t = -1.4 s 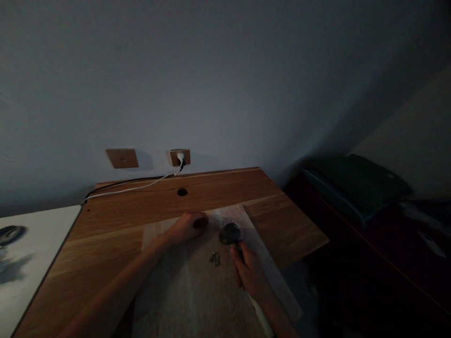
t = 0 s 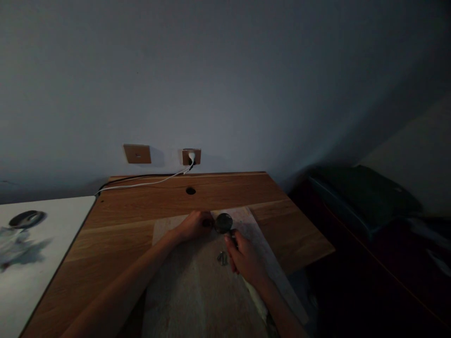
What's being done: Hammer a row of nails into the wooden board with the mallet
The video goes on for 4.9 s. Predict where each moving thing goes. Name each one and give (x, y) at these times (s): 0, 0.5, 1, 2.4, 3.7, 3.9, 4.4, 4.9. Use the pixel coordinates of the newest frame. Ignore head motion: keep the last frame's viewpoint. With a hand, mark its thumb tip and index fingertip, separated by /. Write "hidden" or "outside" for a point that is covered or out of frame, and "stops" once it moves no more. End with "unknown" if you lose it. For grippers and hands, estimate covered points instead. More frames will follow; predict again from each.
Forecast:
black-headed mallet with white handle: (224, 223) (222, 225) (233, 232) (234, 232) (223, 227) (216, 223) stops
small metal nail: (220, 256) (220, 256) (220, 256) (209, 219) (206, 223) stops
left hand: (207, 227)/(212, 228) (207, 227)/(212, 228) (214, 235)/(218, 228) (199, 226)/(204, 227) stops
right hand: (225, 236)/(223, 241) (224, 238)/(222, 242) (233, 244)/(233, 251) (235, 244)/(233, 249) (223, 239)/(221, 243) (217, 236)/(215, 239) stops

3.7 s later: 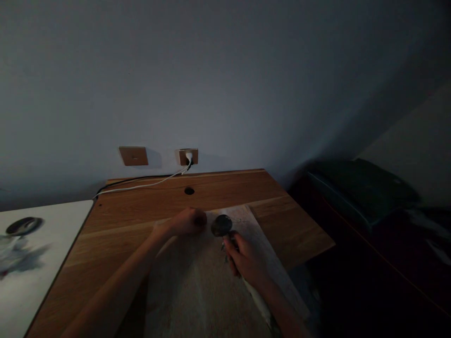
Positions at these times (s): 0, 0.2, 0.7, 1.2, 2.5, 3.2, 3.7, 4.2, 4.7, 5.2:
black-headed mallet with white handle: (222, 226) (215, 223) (214, 225) (214, 226) (239, 229) (239, 230) (240, 229) (240, 229) (222, 227) (204, 223)
small metal nail: hidden hidden hidden hidden (217, 239) (197, 226) stops
left hand: (198, 228)/(203, 228) (197, 228)/(202, 229) (197, 228)/(200, 229) (198, 228)/(202, 229) (206, 245)/(217, 242) (192, 231)/(197, 229) (191, 233)/(197, 232) (192, 233)/(197, 231) (192, 233)/(195, 229) (189, 235)/(195, 232)
right hand: (223, 238)/(221, 243) (216, 236)/(214, 239) (215, 238)/(214, 243) (214, 238)/(213, 242) (242, 241)/(237, 247) (241, 242)/(238, 247) (241, 242)/(238, 247) (242, 242)/(239, 248) (224, 239)/(224, 247) (208, 236)/(206, 241)

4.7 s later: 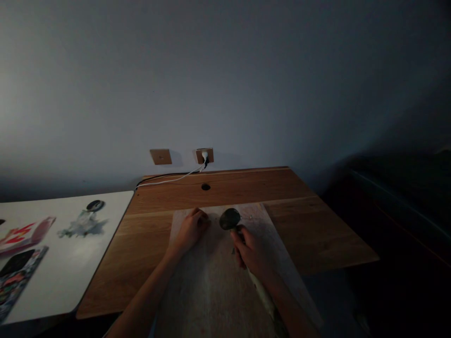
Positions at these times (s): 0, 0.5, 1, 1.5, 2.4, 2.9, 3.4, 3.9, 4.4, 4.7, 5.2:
black-headed mallet with white handle: (230, 220) (214, 215) (213, 215) (213, 216) (249, 226) (248, 227) (248, 226) (248, 226) (249, 226) (248, 227) (222, 216)
small metal nail: hidden hidden hidden hidden hidden (230, 241) (231, 236) (221, 235) (203, 218) stops
left hand: (205, 223)/(208, 220) (202, 224)/(208, 223) (203, 224)/(207, 223) (202, 224)/(208, 224) (228, 248)/(232, 246) (228, 248)/(230, 247) (229, 244)/(232, 244) (217, 240)/(221, 239) (200, 221)/(204, 220) stops
right hand: (231, 230)/(231, 238) (216, 227)/(215, 231) (216, 228)/(214, 231) (216, 227)/(214, 231) (251, 238)/(248, 243) (251, 238)/(247, 244) (251, 238)/(248, 244) (251, 238)/(248, 244) (251, 239)/(248, 244) (251, 239)/(248, 244) (224, 228)/(223, 234)

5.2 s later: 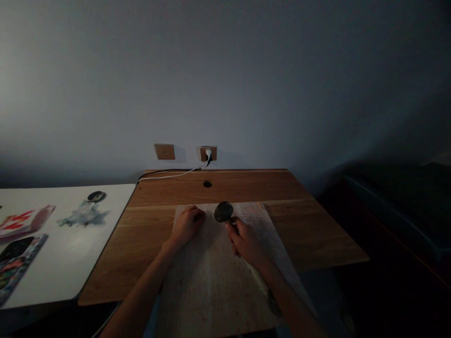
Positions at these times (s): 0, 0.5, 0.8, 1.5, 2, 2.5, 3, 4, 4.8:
black-headed mallet with white handle: (224, 212) (210, 209) (209, 210) (221, 213) (249, 224) (251, 223) (250, 223) (259, 226) (207, 218)
small metal nail: hidden hidden hidden hidden (242, 236) (197, 215) (195, 215) (202, 220) (199, 223)
left hand: (201, 217)/(204, 216) (199, 218)/(203, 218) (199, 219)/(203, 218) (198, 218)/(202, 217) (244, 245)/(247, 245) (192, 217)/(196, 215) (193, 217)/(195, 215) (200, 224)/(203, 221) (196, 227)/(201, 226)
right hand: (226, 224)/(225, 229) (212, 220)/(211, 224) (212, 221)/(210, 225) (224, 224)/(222, 228) (254, 234)/(249, 237) (254, 234)/(250, 240) (254, 234)/(250, 239) (263, 239)/(260, 245) (212, 231)/(210, 233)

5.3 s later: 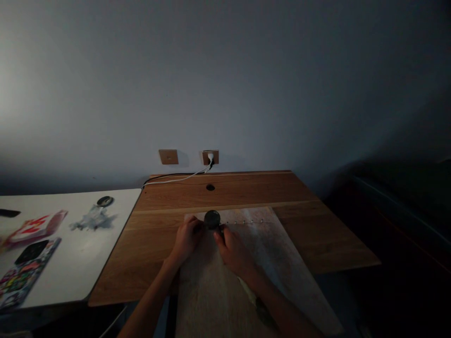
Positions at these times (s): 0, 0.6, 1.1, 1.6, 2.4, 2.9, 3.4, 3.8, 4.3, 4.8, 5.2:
black-headed mallet with white handle: (212, 220) (219, 223) (286, 246) (264, 239) stops
pale wooden board: (241, 269) (241, 269) (241, 269) (241, 269) (240, 270) (238, 268) (307, 235) (308, 235) (274, 243) (227, 260) (227, 260)
left hand: (200, 229)/(205, 228) (201, 228)/(205, 228) (203, 227)/(205, 227) (188, 249)/(189, 235) (178, 295)/(182, 278) unknown
right hand: (216, 232)/(214, 235) (218, 238)/(221, 241) (276, 253)/(274, 266) (310, 264)/(307, 260) (304, 278)/(302, 265) (313, 284)/(308, 272) (368, 251)/(368, 246) (370, 248)/(370, 244) (350, 265)/(346, 257) (293, 234)/(287, 231) (250, 213)/(249, 213)

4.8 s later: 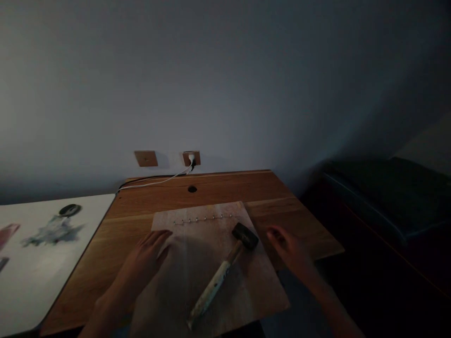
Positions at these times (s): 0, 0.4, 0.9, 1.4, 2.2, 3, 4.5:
left hand: (167, 246)/(172, 234) (175, 221)/(186, 219) (176, 220)/(185, 216) (178, 222)/(185, 218) (183, 221)/(190, 226) (188, 222)/(191, 224) (183, 230)/(188, 227)
right hand: (268, 232)/(264, 229) (230, 214)/(229, 214) (223, 217)/(221, 219) (223, 215)/(219, 220) (212, 216)/(204, 217) (208, 216)/(201, 217) (197, 223)/(194, 227)

